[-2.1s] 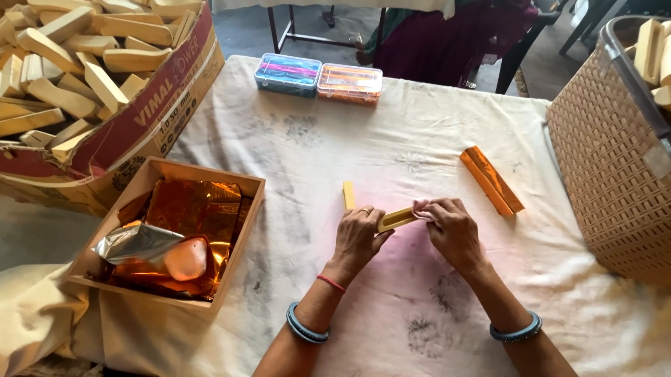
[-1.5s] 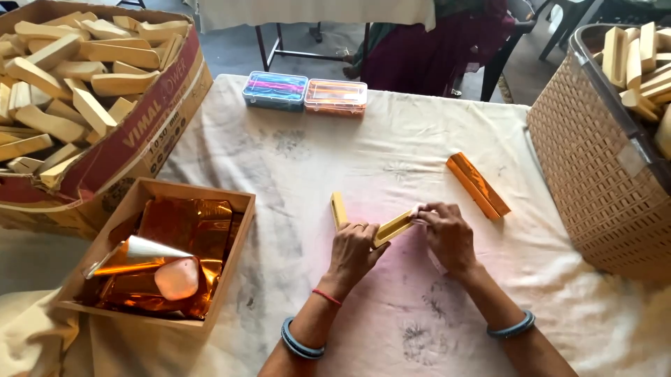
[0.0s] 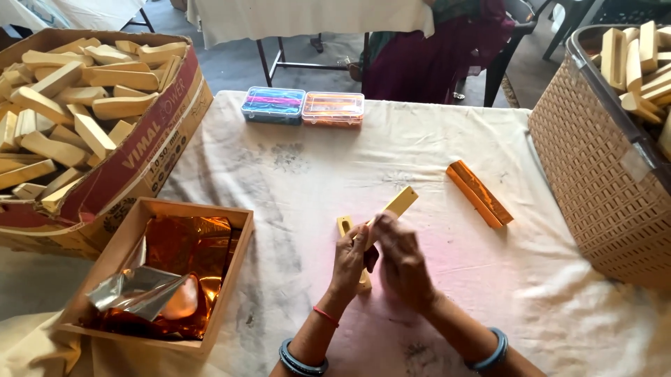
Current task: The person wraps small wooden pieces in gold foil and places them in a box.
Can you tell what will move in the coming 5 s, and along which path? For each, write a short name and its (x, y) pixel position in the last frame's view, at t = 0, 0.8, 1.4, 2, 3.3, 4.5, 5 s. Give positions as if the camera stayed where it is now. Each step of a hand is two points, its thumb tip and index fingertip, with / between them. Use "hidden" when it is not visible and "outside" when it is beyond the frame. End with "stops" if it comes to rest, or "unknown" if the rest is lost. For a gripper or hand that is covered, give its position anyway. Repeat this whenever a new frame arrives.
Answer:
grooved wooden piece: (388, 217) (394, 219) (417, 238) (351, 230) (357, 232) (372, 247) (374, 245)
pink wiping cloth: (384, 232) (404, 219) (430, 249) (391, 309) (370, 261) (371, 253) (368, 277)
left hand: (365, 227)/(380, 222) (372, 233)/(388, 248) (401, 255)/(401, 270) (347, 227)/(356, 222) (346, 226)/(366, 230) (365, 230)/(379, 246) (365, 228)/(380, 241)
right hand: (384, 244)/(374, 224) (405, 239)/(400, 220) (437, 212)/(435, 191) (372, 266)/(372, 258) (365, 282)/(367, 250) (372, 257)/(372, 265) (371, 286)/(367, 290)

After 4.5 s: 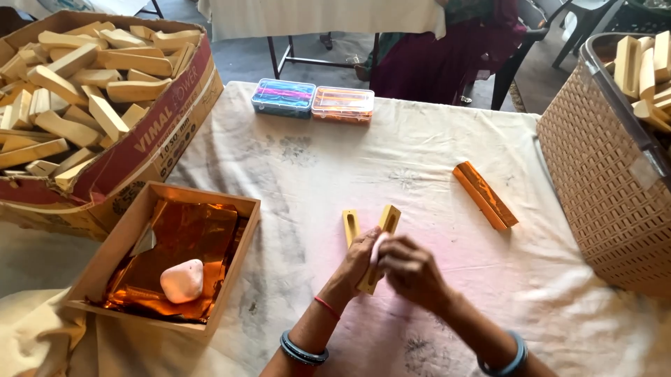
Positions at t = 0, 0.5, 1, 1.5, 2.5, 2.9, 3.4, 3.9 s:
grooved wooden piece: (381, 246) (382, 244) (379, 243) (373, 244) (360, 237) (370, 232) (374, 231) (395, 252)
pink wiping cloth: (380, 251) (376, 275) (371, 241) (378, 261) (373, 258) (397, 289) (376, 263) (421, 252)
left hand: (374, 229)/(388, 246) (375, 227)/(389, 241) (372, 229)/(388, 231) (364, 220)/(377, 229) (341, 216)/(361, 215) (341, 215)/(362, 204) (362, 217)/(373, 210) (411, 251)/(414, 234)
right hand: (381, 256)/(380, 263) (378, 284)/(374, 287) (365, 255)/(374, 256) (367, 281)/(365, 269) (368, 290)/(367, 262) (392, 263)/(395, 253) (375, 274)/(375, 270) (408, 205)/(408, 201)

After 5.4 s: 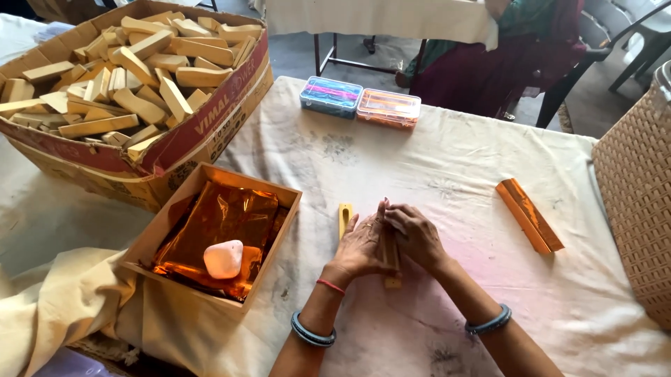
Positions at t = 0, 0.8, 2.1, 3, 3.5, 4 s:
grooved wooden piece: (390, 251) (393, 261) (403, 241) (411, 247) (402, 242) (393, 258)
pink wiping cloth: (388, 212) (393, 244) (437, 274) (445, 277) (468, 289) (406, 271)
left hand: (398, 275)/(379, 200) (390, 256)/(378, 192) (399, 223)/(399, 222) (406, 238)/(408, 224) (388, 222)/(385, 204) (386, 225)/(396, 207)
right hand: (392, 227)/(386, 215) (400, 269)/(392, 256) (416, 254)/(414, 235) (413, 252)/(415, 242) (448, 272)/(443, 261) (391, 273)/(390, 260)

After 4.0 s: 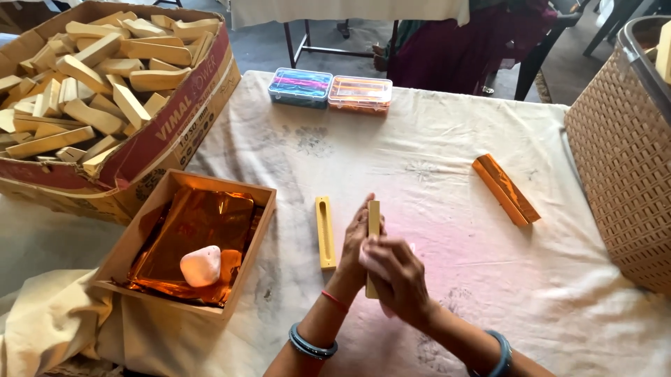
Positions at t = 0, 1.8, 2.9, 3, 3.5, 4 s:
grooved wooden piece: (326, 232) hidden (404, 254) (402, 256) (398, 257) (424, 231)
grooved wooden piece: (373, 247) (321, 234) (430, 235) (418, 246) (400, 248) (427, 224)
pink wiping cloth: (375, 262) (644, 322) stops
left hand: (362, 215)/(372, 197) (305, 191)/(320, 180) (379, 267)/(378, 210) (370, 262)/(371, 212) (366, 255)/(374, 229) (369, 252)/(373, 217)
right hand: (369, 263)/(368, 251) (494, 293)/(495, 260) (447, 261)/(448, 239) (440, 266)/(438, 243) (422, 269)/(417, 242) (439, 246)/(445, 221)

